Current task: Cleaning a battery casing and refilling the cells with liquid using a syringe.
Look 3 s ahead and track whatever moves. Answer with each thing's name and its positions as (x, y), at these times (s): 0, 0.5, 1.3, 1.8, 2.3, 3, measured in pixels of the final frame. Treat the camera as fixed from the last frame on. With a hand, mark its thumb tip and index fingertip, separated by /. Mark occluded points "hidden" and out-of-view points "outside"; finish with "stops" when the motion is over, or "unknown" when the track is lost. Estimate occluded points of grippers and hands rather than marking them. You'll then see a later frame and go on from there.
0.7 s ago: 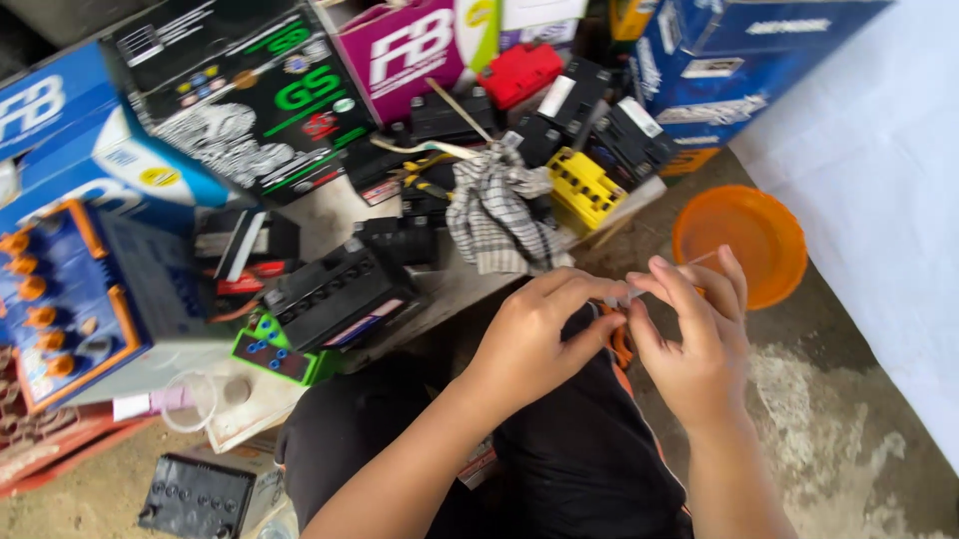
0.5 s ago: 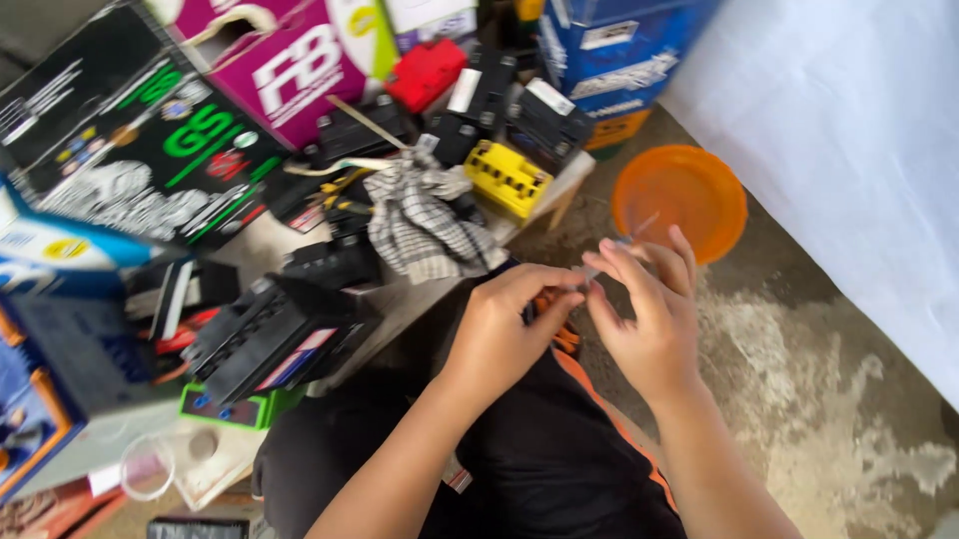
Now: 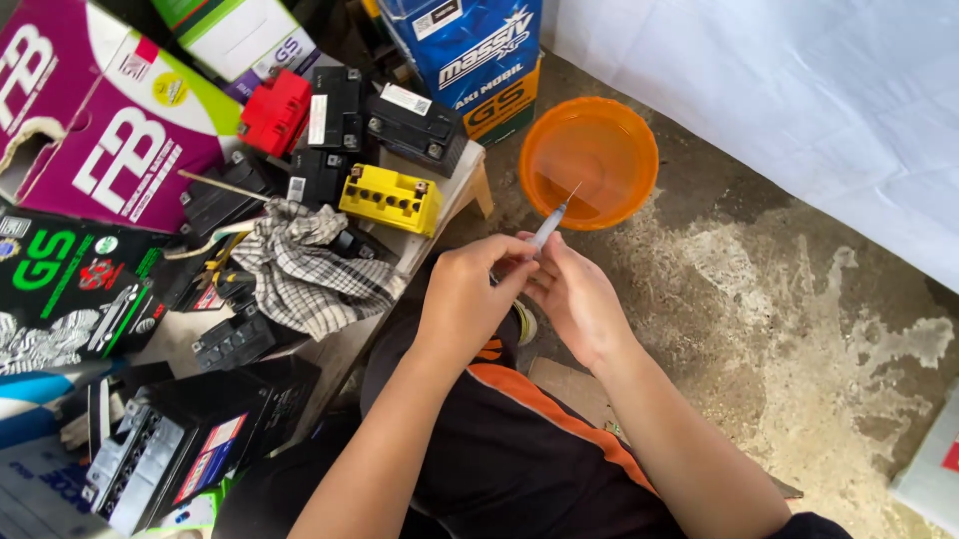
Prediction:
small clear syringe with needle: (547, 228) (568, 216) (561, 218) stops
left hand: (530, 262)/(535, 251) (565, 236)/(563, 225) (557, 236)/(561, 229) (559, 238)/(560, 234) stops
right hand: (556, 235)/(520, 236) (566, 216)/(546, 227) (560, 212)/(542, 225) (556, 208)/(541, 213) (554, 205)/(539, 211) (551, 214)/(543, 223)

